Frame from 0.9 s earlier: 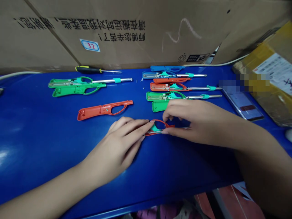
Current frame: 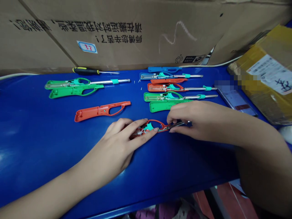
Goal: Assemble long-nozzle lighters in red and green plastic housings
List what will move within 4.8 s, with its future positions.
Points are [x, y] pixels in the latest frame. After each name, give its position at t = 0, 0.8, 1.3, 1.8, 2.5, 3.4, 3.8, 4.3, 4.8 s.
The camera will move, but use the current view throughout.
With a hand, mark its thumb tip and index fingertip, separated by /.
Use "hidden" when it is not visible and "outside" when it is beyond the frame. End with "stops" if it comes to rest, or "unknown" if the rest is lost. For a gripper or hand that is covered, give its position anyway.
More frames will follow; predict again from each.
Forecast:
red lighter body with metal nozzle: [155, 128] [152, 122] [150, 120] [149, 119] [148, 118] [149, 119] [149, 120] [153, 123] [155, 126]
left hand: [132, 140]/[158, 130] [131, 134]/[153, 124] [128, 130]/[152, 122] [129, 130]/[152, 122] [129, 131]/[150, 121] [129, 130]/[151, 122] [130, 130]/[151, 123] [135, 132]/[150, 118] [137, 139]/[154, 130]
right hand: [173, 128]/[173, 128] [173, 127]/[169, 123] [170, 123]/[168, 122] [170, 121]/[165, 121] [170, 120]/[165, 121] [169, 121]/[164, 120] [169, 124]/[169, 126] [166, 126]/[157, 117] [158, 129]/[152, 122]

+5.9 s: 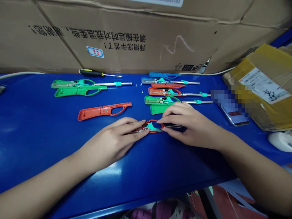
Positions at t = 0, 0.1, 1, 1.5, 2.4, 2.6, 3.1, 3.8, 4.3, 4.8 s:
right hand: [166, 128]/[159, 126] [166, 130]/[162, 129] [168, 129]/[171, 129] [167, 123]/[171, 126] [161, 131]/[161, 130] [160, 130]/[161, 130] [157, 131]/[158, 132] [156, 132]/[159, 135] [165, 124]/[164, 129] [163, 132]/[164, 134]

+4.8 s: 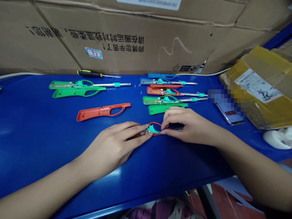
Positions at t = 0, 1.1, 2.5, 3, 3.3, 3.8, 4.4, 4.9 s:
red lighter body with metal nozzle: [155, 130] [155, 129] [154, 128] [147, 130] [146, 130] [143, 132] [145, 131] [147, 132]
red housing cover half: [103, 111] [103, 111] [103, 111] [100, 112] [100, 113] [99, 115] [100, 112] [131, 125]
left hand: [139, 142]/[153, 135] [138, 140]/[151, 133] [139, 137]/[147, 129] [109, 121]/[106, 100] [105, 124]/[106, 110] [122, 141]/[126, 123] [106, 118]/[101, 111] [134, 132]/[131, 124]
right hand: [162, 132]/[163, 133] [161, 132]/[160, 133] [164, 131]/[161, 129] [153, 138]/[140, 125] [148, 150]/[135, 133] [149, 138]/[138, 127] [155, 130]/[146, 117] [161, 125]/[157, 117]

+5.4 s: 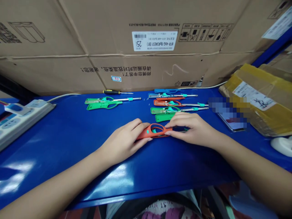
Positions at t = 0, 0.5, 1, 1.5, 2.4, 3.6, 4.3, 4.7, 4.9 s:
left hand: [151, 139]/[151, 126] [149, 139]/[149, 130] [144, 139]/[148, 131] [142, 139]/[144, 132] [143, 132]/[145, 128] [143, 136]/[150, 130] [142, 141]/[146, 135] [142, 142]/[146, 134] [146, 140]/[148, 130]
right hand: [167, 133]/[165, 129] [169, 136]/[170, 135] [168, 136]/[170, 135] [169, 137]/[169, 134] [170, 131]/[166, 128] [170, 134]/[167, 133] [171, 135]/[168, 135] [169, 141]/[164, 135] [165, 140]/[158, 127]

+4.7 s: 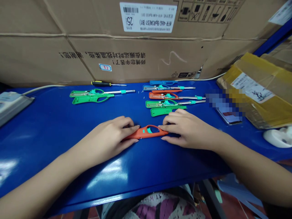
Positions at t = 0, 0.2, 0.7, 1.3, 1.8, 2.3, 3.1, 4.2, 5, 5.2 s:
red lighter body with metal nozzle: [153, 133] [154, 130] [158, 128] [162, 127] [162, 128] [162, 128] [162, 128] [160, 130] [162, 125] [160, 123]
red housing cover half: [143, 133] [145, 130] [148, 130] [153, 127] [152, 128] [153, 128] [153, 128] [151, 133] [153, 126] [151, 123]
left hand: [136, 139]/[140, 130] [140, 137]/[142, 126] [133, 139]/[142, 129] [139, 133]/[145, 123] [139, 134]/[143, 123] [139, 135]/[143, 123] [141, 135]/[146, 123] [147, 140]/[152, 130] [137, 134]/[142, 125] [134, 131]/[138, 123]
right hand: [164, 136]/[160, 130] [161, 136]/[153, 122] [157, 133]/[152, 124] [158, 132]/[154, 124] [158, 133]/[155, 125] [159, 133]/[155, 124] [160, 133]/[154, 124] [156, 136]/[152, 130] [166, 127]/[164, 123] [167, 128]/[165, 121]

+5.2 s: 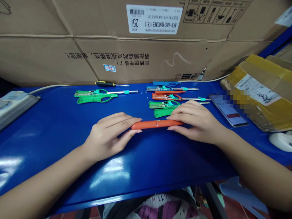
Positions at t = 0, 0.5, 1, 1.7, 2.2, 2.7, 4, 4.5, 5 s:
red lighter body with metal nozzle: [165, 123] [161, 119] [159, 120] [163, 126] [162, 127] [163, 129] [168, 132] [162, 131] [162, 126]
red housing cover half: [156, 123] [152, 119] [151, 120] [154, 127] [151, 127] [155, 130] [160, 133] [153, 132] [153, 126]
left hand: [139, 131]/[143, 123] [135, 126]/[139, 121] [137, 128]/[140, 121] [144, 136]/[148, 126] [142, 119]/[143, 120] [147, 136]/[153, 128] [148, 139]/[151, 134] [145, 138]/[150, 131] [141, 131]/[144, 125]
right hand: [171, 129]/[169, 122] [176, 122]/[173, 117] [174, 121]/[174, 120] [166, 128]/[166, 125] [162, 140]/[156, 122] [163, 132]/[157, 125] [160, 140]/[157, 135] [164, 134]/[161, 132] [167, 129]/[166, 127]

